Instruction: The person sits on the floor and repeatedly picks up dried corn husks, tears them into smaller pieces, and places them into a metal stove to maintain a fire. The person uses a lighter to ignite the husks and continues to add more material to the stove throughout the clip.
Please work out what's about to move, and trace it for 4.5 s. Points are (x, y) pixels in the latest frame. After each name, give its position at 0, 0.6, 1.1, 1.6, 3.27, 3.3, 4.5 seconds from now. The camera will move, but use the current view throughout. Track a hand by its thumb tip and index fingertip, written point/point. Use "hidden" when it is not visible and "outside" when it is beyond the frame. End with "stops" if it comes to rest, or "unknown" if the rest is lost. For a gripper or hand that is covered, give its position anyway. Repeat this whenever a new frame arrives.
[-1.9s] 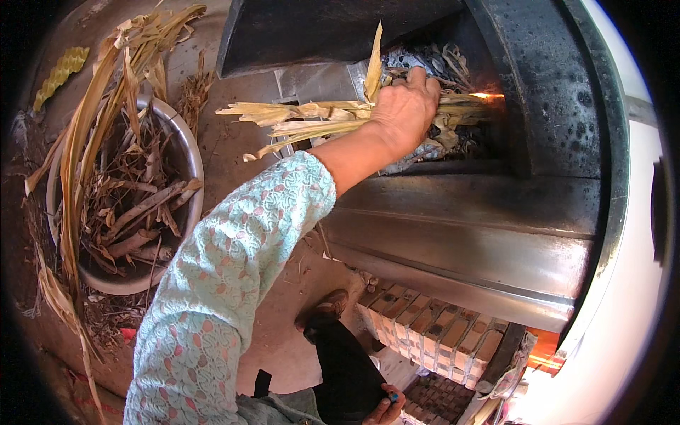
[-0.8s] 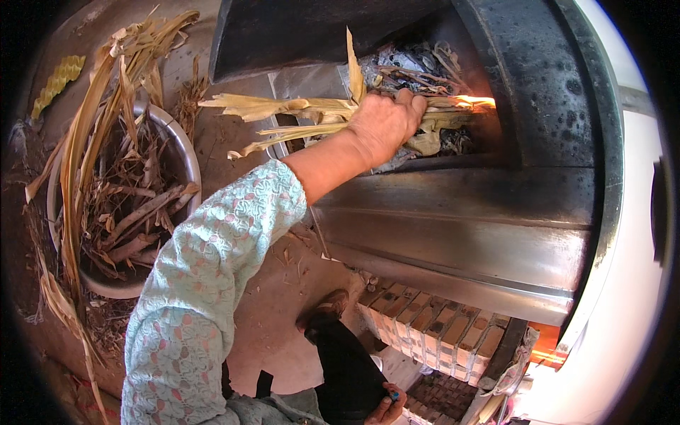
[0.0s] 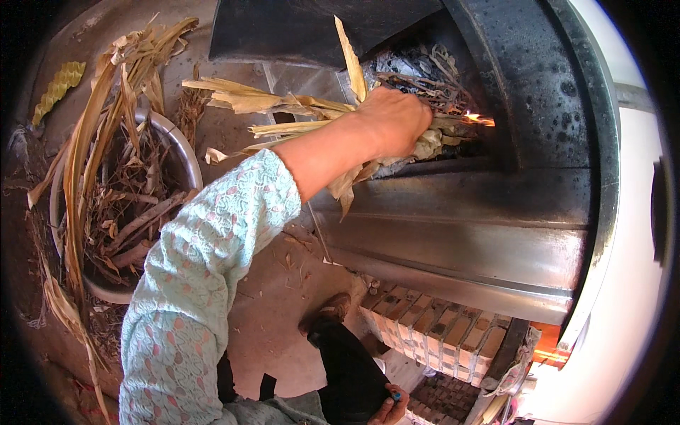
bundle of dried corn husks: (356, 119) (356, 119) (350, 121) (349, 121) (358, 145) (358, 146) (374, 167)
left hand: (403, 141)/(404, 127) (408, 139)/(408, 128) (402, 140)/(403, 132) (405, 135)/(408, 127) (412, 138)/(402, 129) (412, 138)/(403, 129) (423, 142)/(416, 130)

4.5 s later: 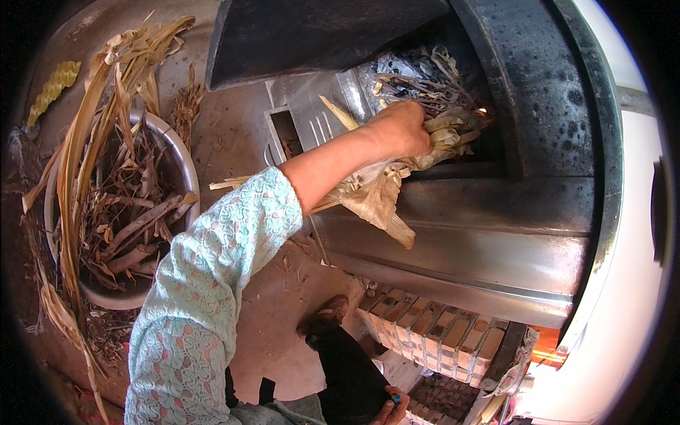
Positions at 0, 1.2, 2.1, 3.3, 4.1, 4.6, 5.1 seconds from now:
bundle of dried corn husks: (374, 170) (374, 168) (377, 165) (385, 158) (395, 152) (407, 141) (410, 140)
left hand: (424, 145)/(416, 133) (417, 146)/(413, 134) (422, 148)/(417, 138) (426, 139)/(421, 131) (436, 134)/(426, 126) (449, 119)/(433, 106) (445, 104)/(434, 93)

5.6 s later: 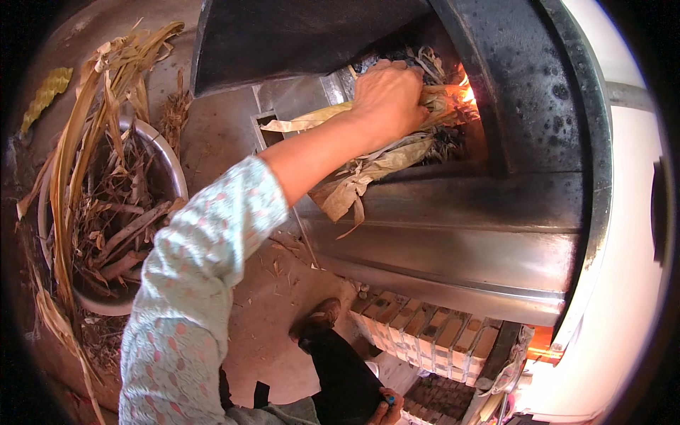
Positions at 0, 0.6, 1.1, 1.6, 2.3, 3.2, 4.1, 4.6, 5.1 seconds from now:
bundle of dried corn husks: (388, 136) (370, 128) (373, 128) (372, 128) (382, 119) (376, 117) (378, 120) stops
left hand: (424, 108)/(416, 77) (350, 202)/(354, 112) (355, 187)/(377, 154) (377, 167)/(384, 149) (403, 148)/(408, 134) (373, 182)/(370, 136) (320, 141)/(276, 103) (304, 147)/(278, 121) (308, 146)/(295, 125)

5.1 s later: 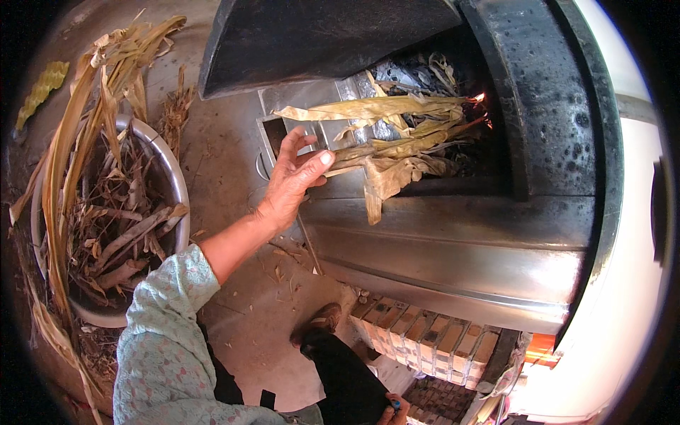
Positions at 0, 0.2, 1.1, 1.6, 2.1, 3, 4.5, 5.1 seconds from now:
bundle of dried corn husks: (398, 135) (400, 135) (404, 130) (403, 130) (398, 132) (395, 123) (369, 114) (353, 129)
left hand: (326, 156)/(308, 131) (339, 173)/(331, 145) (423, 170)/(409, 101) (414, 154)/(414, 95) (411, 124)/(414, 99) (413, 134)/(412, 118) (401, 121)/(398, 109) (377, 136)/(376, 119)

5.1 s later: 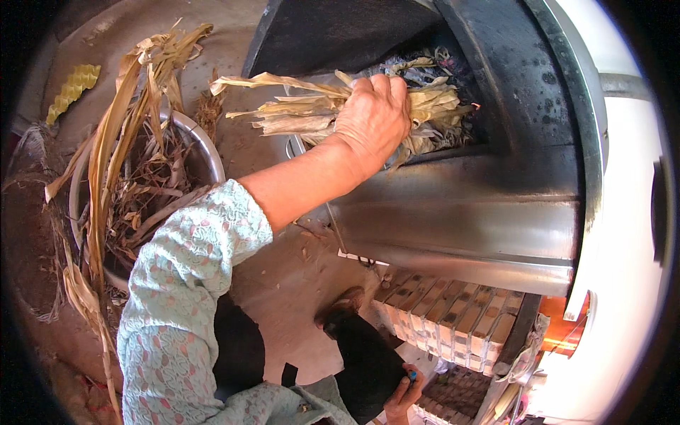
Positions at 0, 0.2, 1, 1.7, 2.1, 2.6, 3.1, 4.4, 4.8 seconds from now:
bundle of dried corn husks: (367, 110) (359, 112) (356, 108) (406, 93) (402, 91) (401, 90) (401, 92) (400, 95) (403, 109)
left hand: (386, 114)/(384, 101) (378, 114)/(378, 99) (374, 107)/(373, 90) (428, 100)/(425, 91) (423, 91)/(417, 84) (419, 91)/(413, 86) (417, 92)/(413, 84) (413, 90)/(426, 66) (409, 165)/(416, 83)

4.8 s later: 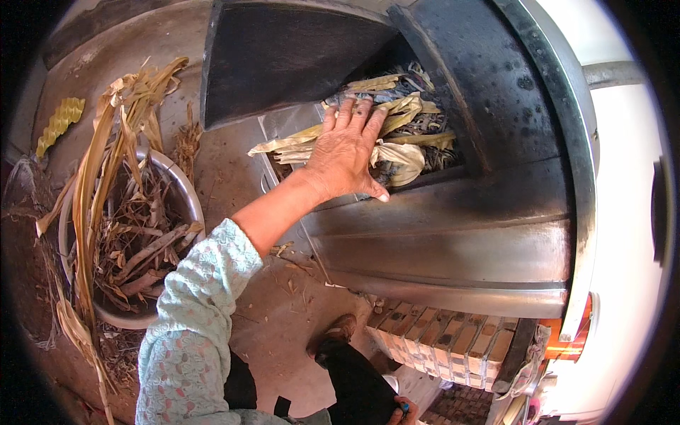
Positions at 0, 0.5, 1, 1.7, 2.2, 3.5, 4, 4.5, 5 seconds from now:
bundle of dried corn husks: (370, 136) (367, 134) (383, 148) (399, 147) (392, 139) (407, 150) (409, 120) (408, 133) (409, 122)
left hand: (380, 194)/(381, 107) (370, 172)/(351, 97) (375, 161)/(371, 132) (411, 160)/(407, 158) (407, 140)/(404, 132) (399, 167)/(390, 149) (395, 103)/(387, 105) (395, 134)/(416, 105) (355, 172)/(384, 144)

